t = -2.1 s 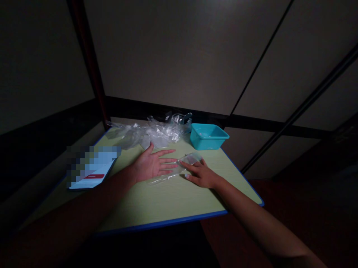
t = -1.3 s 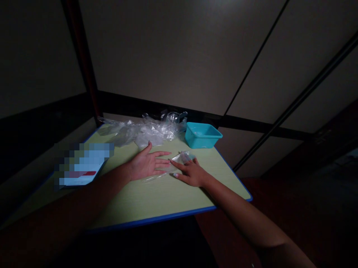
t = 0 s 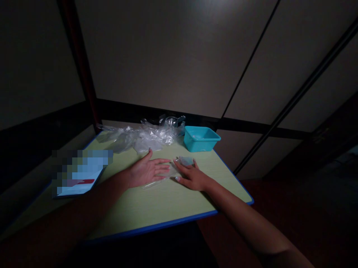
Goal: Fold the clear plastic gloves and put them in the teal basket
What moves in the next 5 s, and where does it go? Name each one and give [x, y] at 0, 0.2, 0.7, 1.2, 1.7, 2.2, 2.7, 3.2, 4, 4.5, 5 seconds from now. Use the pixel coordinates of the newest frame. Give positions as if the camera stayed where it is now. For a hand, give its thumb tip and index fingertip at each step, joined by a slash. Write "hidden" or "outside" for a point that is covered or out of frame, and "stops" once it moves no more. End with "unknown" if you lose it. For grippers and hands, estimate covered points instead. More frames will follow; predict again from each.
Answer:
clear plastic glove: [171, 170] [172, 169] [170, 169] [170, 171] [168, 171] [168, 170] [165, 170] [161, 175] stops
left hand: [154, 149]/[171, 161] [154, 149]/[171, 161] [154, 150]/[171, 165] [153, 151]/[171, 167] [147, 144]/[163, 154] [151, 146]/[163, 157] [156, 149]/[168, 162] [158, 150]/[162, 165] [163, 170]/[162, 168] [160, 168]/[163, 167] [157, 167]/[160, 164]
right hand: [176, 180]/[174, 160] [177, 177]/[176, 157] [173, 184]/[170, 159] [175, 180]/[170, 165] [174, 182]/[169, 167] [169, 188]/[167, 168] [163, 194]/[170, 182] [163, 194]/[170, 181] [177, 195]/[169, 180] [164, 149]/[157, 159] [162, 154]/[160, 165]

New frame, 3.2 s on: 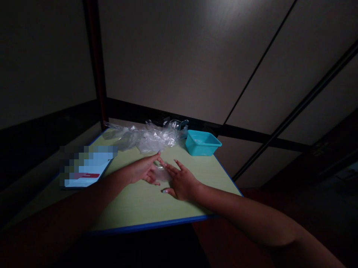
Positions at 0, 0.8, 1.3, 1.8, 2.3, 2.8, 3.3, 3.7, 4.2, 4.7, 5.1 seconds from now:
clear plastic glove: [162, 175] [162, 173] [162, 174] [161, 173] [155, 171] [155, 172] [155, 169] [155, 167] [154, 169] [162, 169] [163, 171]
left hand: [162, 151]/[164, 165] [165, 170]/[164, 168] [163, 168]/[165, 167] [160, 167]/[163, 164] [154, 165]/[155, 164] [148, 166]/[150, 165] [148, 161]/[150, 160] [149, 157]/[149, 155] [147, 159]/[150, 157] [163, 169]/[160, 157] [155, 172]/[158, 162]
right hand: [163, 194]/[170, 182] [177, 195]/[170, 181] [167, 151]/[159, 160] [165, 155]/[162, 166] [161, 162]/[158, 164] [163, 165]/[157, 160] [162, 170]/[156, 159] [163, 170]/[156, 160] [160, 170]/[155, 163] [157, 171]/[156, 157] [164, 160]/[160, 155]

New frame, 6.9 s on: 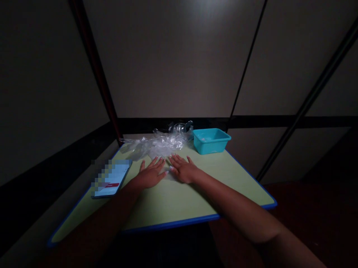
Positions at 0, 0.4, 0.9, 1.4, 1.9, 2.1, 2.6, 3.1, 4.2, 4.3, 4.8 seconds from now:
clear plastic glove: [167, 170] [168, 171] [170, 174] [167, 176] [167, 176] [167, 176] [167, 176] [167, 176] [174, 176] stops
left hand: [167, 172]/[166, 160] [165, 164]/[165, 151] [169, 173]/[169, 159] [158, 156]/[156, 144] [159, 157]/[159, 145] [160, 158]/[160, 147] [153, 160]/[158, 161] [156, 168]/[155, 169] [165, 157]/[167, 175] [165, 157]/[166, 171] [161, 153]/[168, 169]
right hand: [171, 169]/[169, 158] [172, 172]/[170, 161] [181, 161]/[179, 151] [175, 171]/[175, 158] [175, 183]/[171, 166] [175, 183]/[169, 168] [173, 163]/[172, 168] [178, 160]/[181, 164] [181, 174]/[186, 170] [182, 173]/[186, 171] [180, 169]/[181, 168]

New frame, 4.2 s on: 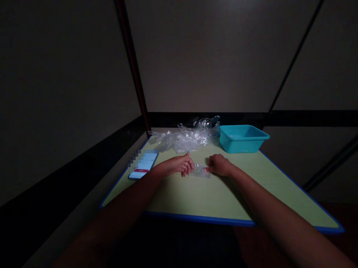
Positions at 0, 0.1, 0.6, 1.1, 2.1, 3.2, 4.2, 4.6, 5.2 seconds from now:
clear plastic glove: [199, 171] [198, 171] [200, 170] [198, 169] [195, 161] [197, 164] [194, 168] [196, 165] [197, 159]
left hand: [191, 151]/[192, 169] [190, 151]/[191, 165] [186, 147]/[193, 164] [195, 160]/[193, 160] [193, 156]/[192, 159] [196, 166]/[199, 166] [198, 170]/[199, 172] [196, 165]/[197, 169] [189, 162]/[195, 158]
right hand: [205, 170]/[210, 167] [206, 170]/[210, 168] [205, 166]/[206, 164] [204, 165]/[205, 166] [201, 157]/[205, 162] [203, 156]/[206, 160] [200, 156]/[201, 161] [203, 154]/[206, 157] [210, 158]/[205, 159]

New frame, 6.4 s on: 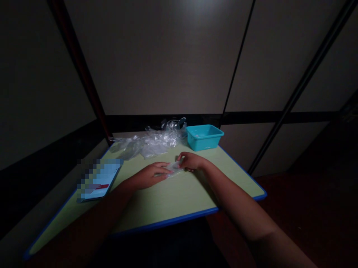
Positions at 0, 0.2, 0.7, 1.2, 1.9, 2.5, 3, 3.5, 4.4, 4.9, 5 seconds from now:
clear plastic glove: [172, 169] [173, 168] [174, 169] [172, 169] [173, 169] [170, 170] [170, 168] [170, 169] [167, 169] [164, 168] [164, 168]
left hand: [167, 177]/[173, 174] [167, 178]/[173, 175] [167, 179]/[172, 177] [165, 171]/[171, 166] [158, 174]/[170, 174] [158, 174]/[171, 174] [159, 174]/[171, 175] [156, 174]/[170, 172] [157, 164]/[160, 160] [161, 161]/[160, 163] [162, 161]/[160, 163]
right hand: [177, 167]/[178, 161] [179, 171]/[177, 162] [183, 168]/[173, 161] [178, 164]/[176, 158] [180, 165]/[177, 158] [170, 161]/[174, 165] [170, 171]/[173, 163] [176, 167]/[171, 159] [172, 169]/[165, 156] [168, 174]/[160, 160] [165, 176]/[159, 161]

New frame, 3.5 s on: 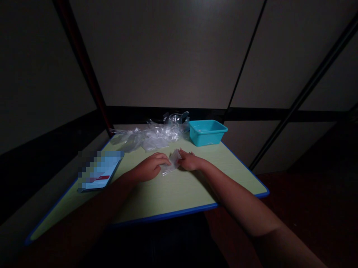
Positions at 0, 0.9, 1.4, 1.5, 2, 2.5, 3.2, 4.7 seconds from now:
left hand: [157, 167]/[172, 166] [158, 158]/[161, 154] [162, 155]/[161, 156] [163, 155]/[161, 156] [164, 155]/[162, 156] [170, 171]/[173, 163] [172, 171]/[173, 163] [162, 169]/[174, 169]
right hand: [178, 161]/[173, 153] [173, 163]/[167, 150] [169, 168]/[161, 153] [167, 170]/[161, 155] [169, 158]/[166, 154] [179, 152]/[181, 150] [181, 153]/[181, 153] [182, 152]/[182, 152]

